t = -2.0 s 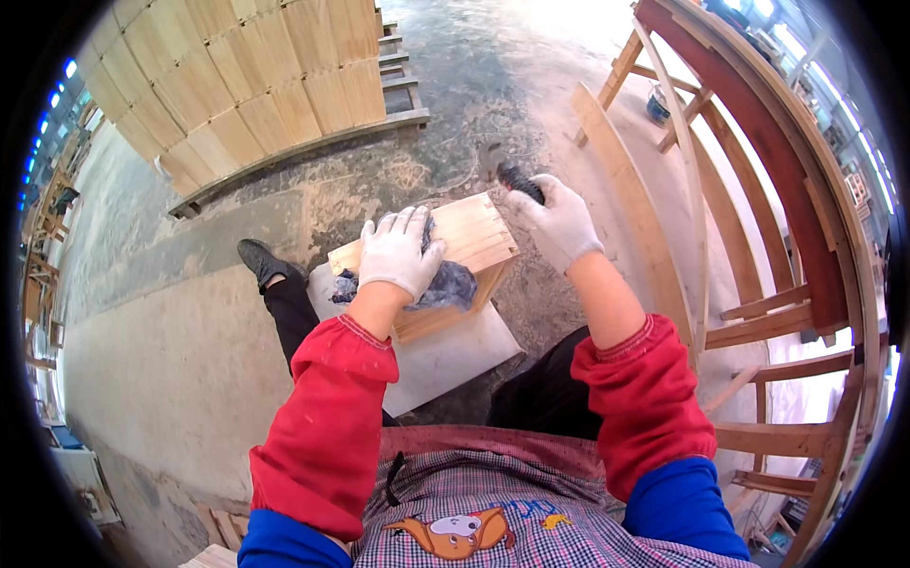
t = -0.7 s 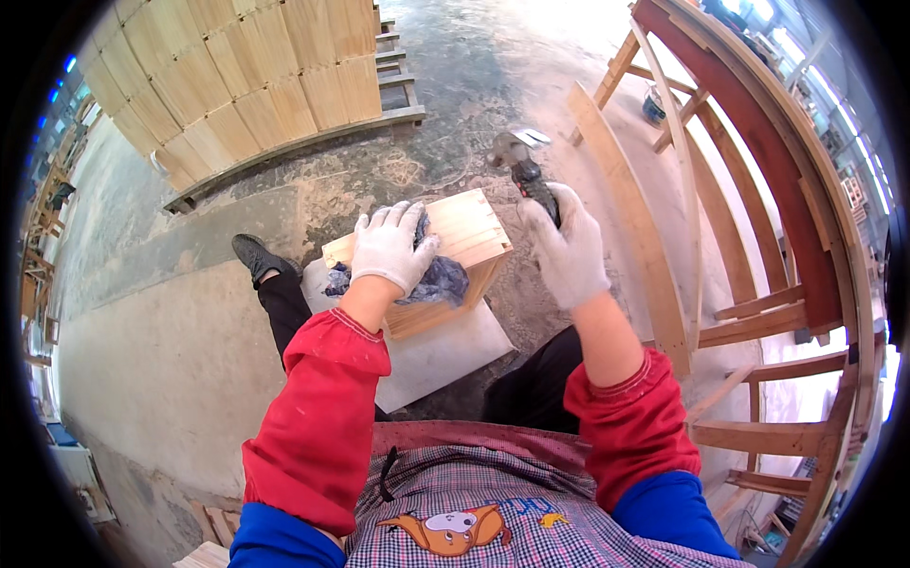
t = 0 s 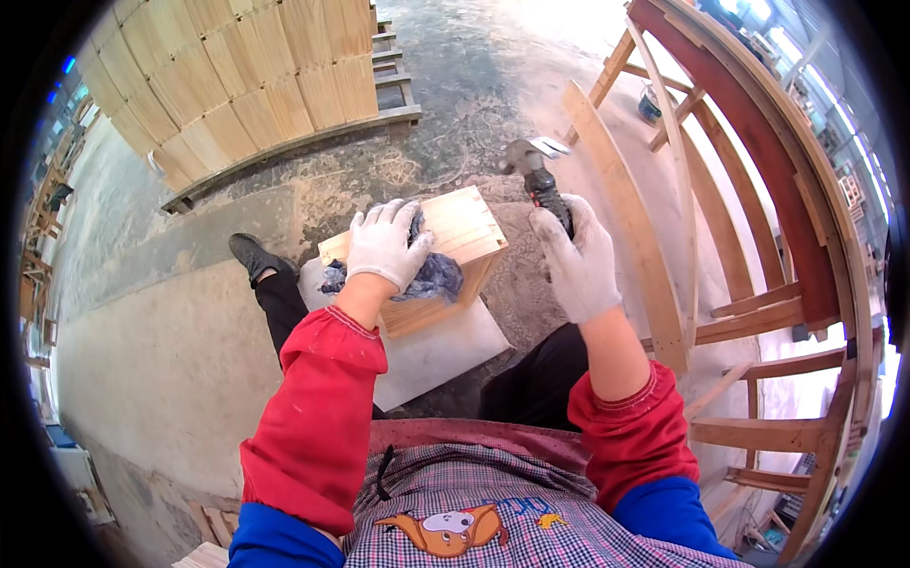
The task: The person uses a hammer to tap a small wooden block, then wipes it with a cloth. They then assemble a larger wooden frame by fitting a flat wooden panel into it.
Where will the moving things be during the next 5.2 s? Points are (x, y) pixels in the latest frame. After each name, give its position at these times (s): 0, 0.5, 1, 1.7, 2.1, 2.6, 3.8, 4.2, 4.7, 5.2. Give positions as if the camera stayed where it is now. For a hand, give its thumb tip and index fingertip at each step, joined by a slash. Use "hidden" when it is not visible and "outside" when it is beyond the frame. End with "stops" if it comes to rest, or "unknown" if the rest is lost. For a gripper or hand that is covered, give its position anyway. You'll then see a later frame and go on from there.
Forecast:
claw hammer with black handle: (542, 185) (534, 249) (540, 233) (525, 238) (530, 236) (534, 237) (529, 244) (538, 221) (537, 191) (532, 234)
right hand: (536, 220)/(542, 218) (536, 262)/(545, 258) (540, 258)/(549, 248) (527, 253)/(535, 247) (531, 252)/(540, 251) (532, 264)/(540, 255) (529, 262)/(538, 254) (537, 243)/(543, 245) (528, 222)/(535, 225) (533, 245)/(541, 245)

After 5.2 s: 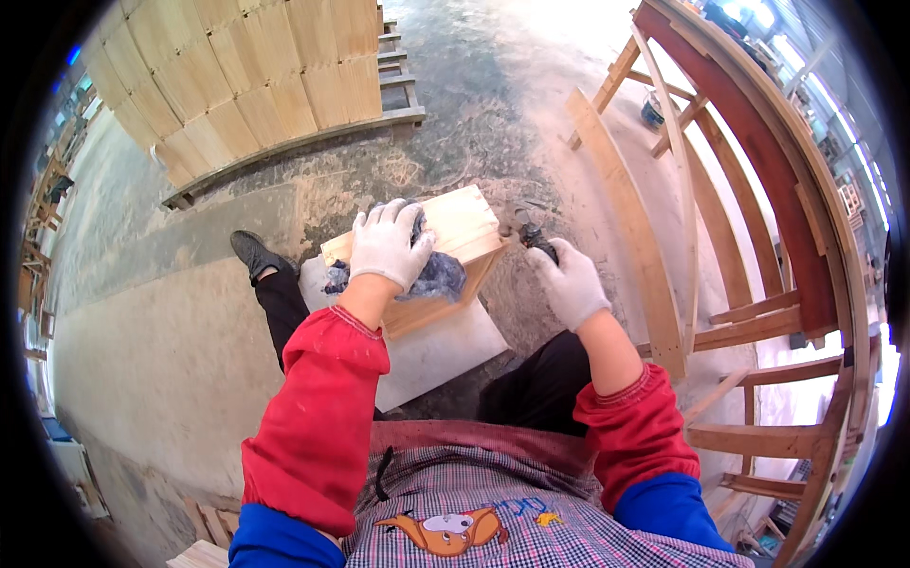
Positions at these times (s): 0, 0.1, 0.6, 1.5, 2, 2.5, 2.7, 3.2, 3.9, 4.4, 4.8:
claw hammer with black handle: (533, 239) (541, 221) (529, 188) (509, 203) (513, 170) (498, 193) (524, 200) (565, 248) (558, 246) (536, 243) (525, 225)
blue-grey cloth: (427, 273) (424, 274) (425, 274) (428, 273) (425, 274) (427, 272) (421, 272) (396, 234) (396, 234) (402, 256) (410, 256)
left hand: (425, 233)/(413, 205) (424, 234)/(412, 207) (426, 234)/(414, 207) (428, 234)/(416, 208) (426, 235)/(413, 208) (426, 234)/(414, 207) (425, 236)/(412, 203) (492, 237)/(462, 176) (460, 186)/(437, 193) (398, 238)/(378, 211) (395, 232)/(379, 211)
right hand: (535, 250)/(542, 250) (541, 240)/(544, 241) (521, 219)/(528, 220) (511, 211)/(518, 216) (514, 187)/(519, 197) (499, 198)/(511, 206) (524, 211)/(529, 225) (572, 245)/(558, 258) (557, 247)/(551, 259) (533, 266)/(539, 255) (525, 244)/(532, 229)

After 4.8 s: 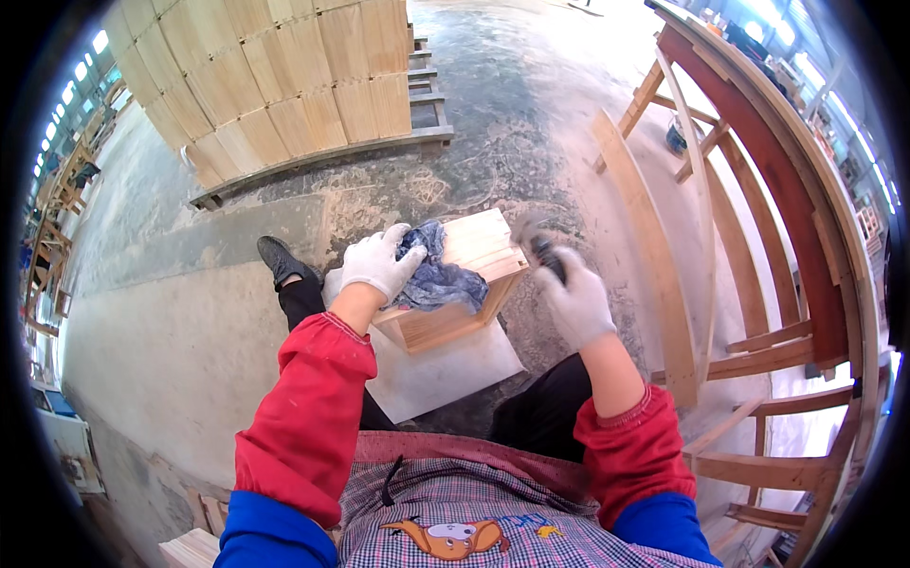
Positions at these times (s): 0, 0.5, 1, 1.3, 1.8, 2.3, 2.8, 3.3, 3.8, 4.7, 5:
claw hammer with black handle: (543, 250) (547, 241) (542, 211) (536, 215) (523, 222) (559, 226) (586, 266) (590, 264) (581, 264) (484, 344) (472, 318)
blue-grey cloth: (431, 274) (433, 272) (431, 274) (431, 275) (433, 272) (424, 270) (413, 246) (413, 246) (409, 274) (434, 273) (435, 274)
left hand: (417, 250)/(403, 229) (415, 249)/(402, 230) (415, 250)/(401, 232) (416, 249)/(402, 232) (414, 248)/(401, 231) (411, 242)/(390, 211) (511, 256)/(480, 202) (484, 211)/(464, 218) (429, 237)/(412, 220) (408, 246)/(392, 243) (409, 246)/(395, 241)
right hand: (542, 269)/(549, 254) (542, 261)/(551, 253) (536, 238)/(545, 229) (531, 233)/(539, 231) (518, 233)/(530, 225) (555, 237)/(556, 238) (589, 268)/(580, 275) (595, 265)/(586, 275) (576, 268)/(574, 272) (474, 342)/(478, 346) (470, 287)/(468, 292)

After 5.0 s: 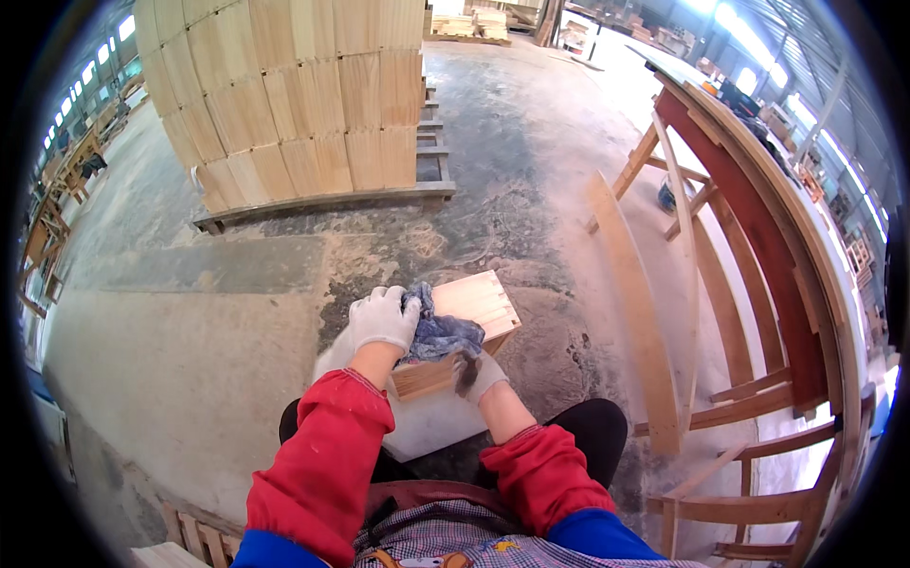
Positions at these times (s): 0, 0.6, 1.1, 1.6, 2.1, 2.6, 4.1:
claw hammer with black handle: (466, 371) (474, 360) (512, 379) (559, 312) (543, 302) (542, 304) (546, 294)
right hand: (466, 342)/(464, 346) (473, 329)/(463, 327) (515, 399)/(521, 372) (555, 338)/(571, 303) (535, 327)/(547, 298) (537, 321)/(550, 292) (538, 308)/(547, 295)

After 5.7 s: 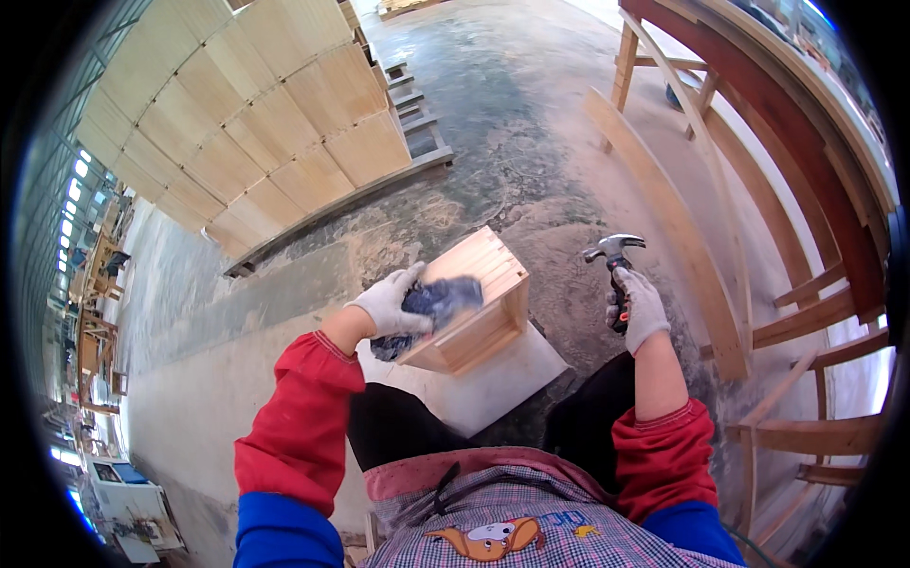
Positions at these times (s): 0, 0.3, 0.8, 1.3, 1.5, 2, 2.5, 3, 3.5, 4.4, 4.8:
claw hammer with black handle: (617, 270) (615, 274) (611, 277) (553, 356) (522, 366) (499, 362) (512, 379) (497, 378) (494, 378) (506, 375) (509, 382)
blue-grey cloth: (429, 305) (457, 305) (417, 320) (423, 254) (483, 272) (490, 274) stops
wooden drawer box: (459, 302) (473, 328) (434, 313) (452, 319) (438, 318) (440, 311) (443, 311) stops
left hand: (433, 325)/(426, 265) (470, 306)/(469, 304) (412, 308)/(422, 307) (411, 283)/(394, 252) (465, 289)/(459, 251) (471, 292)/(463, 257) (469, 296)/(463, 257) stops
right hand: (619, 267)/(615, 274) (621, 274)/(617, 282) (611, 275)/(608, 281) (552, 387)/(558, 357) (527, 416)/(534, 367) (505, 410)/(507, 357) (501, 421)/(501, 377) (499, 411)/(505, 371) (500, 403)/(507, 373) (515, 404)/(521, 374) (511, 413)/(516, 385)

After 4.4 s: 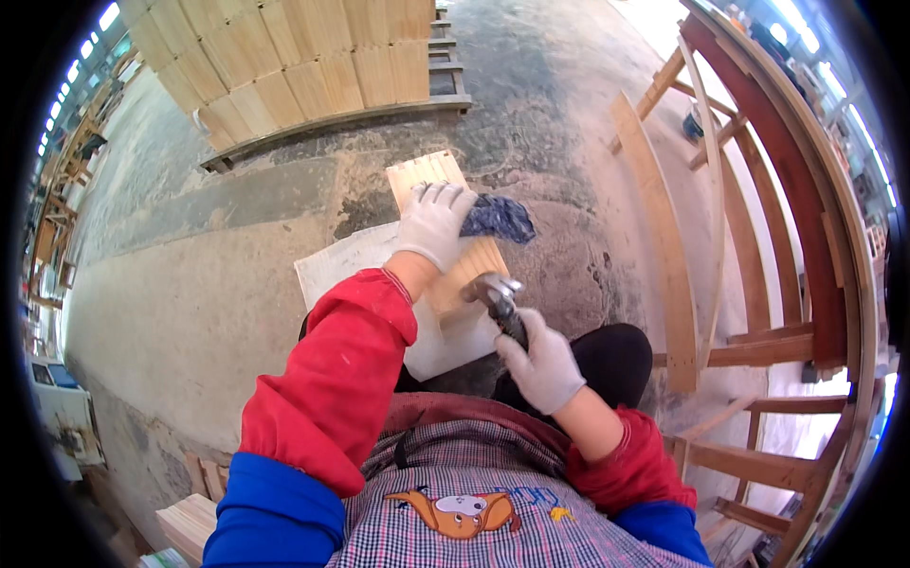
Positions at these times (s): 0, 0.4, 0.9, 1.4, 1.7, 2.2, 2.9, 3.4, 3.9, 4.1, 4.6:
claw hammer with black handle: (503, 311) (504, 320) (517, 313) (516, 309) (559, 302) (514, 314) (558, 297) (570, 297) (515, 317) (527, 304) (533, 303)
right hand: (507, 343)/(518, 314) (501, 352)/(510, 324) (521, 347)/(533, 318) (520, 343)/(528, 316) (530, 343)/(546, 301) (524, 347)/(537, 315) (544, 342)/(558, 303) (550, 338)/(566, 305) (519, 349)/(531, 320) (531, 343)/(539, 306) (527, 344)/(541, 305)

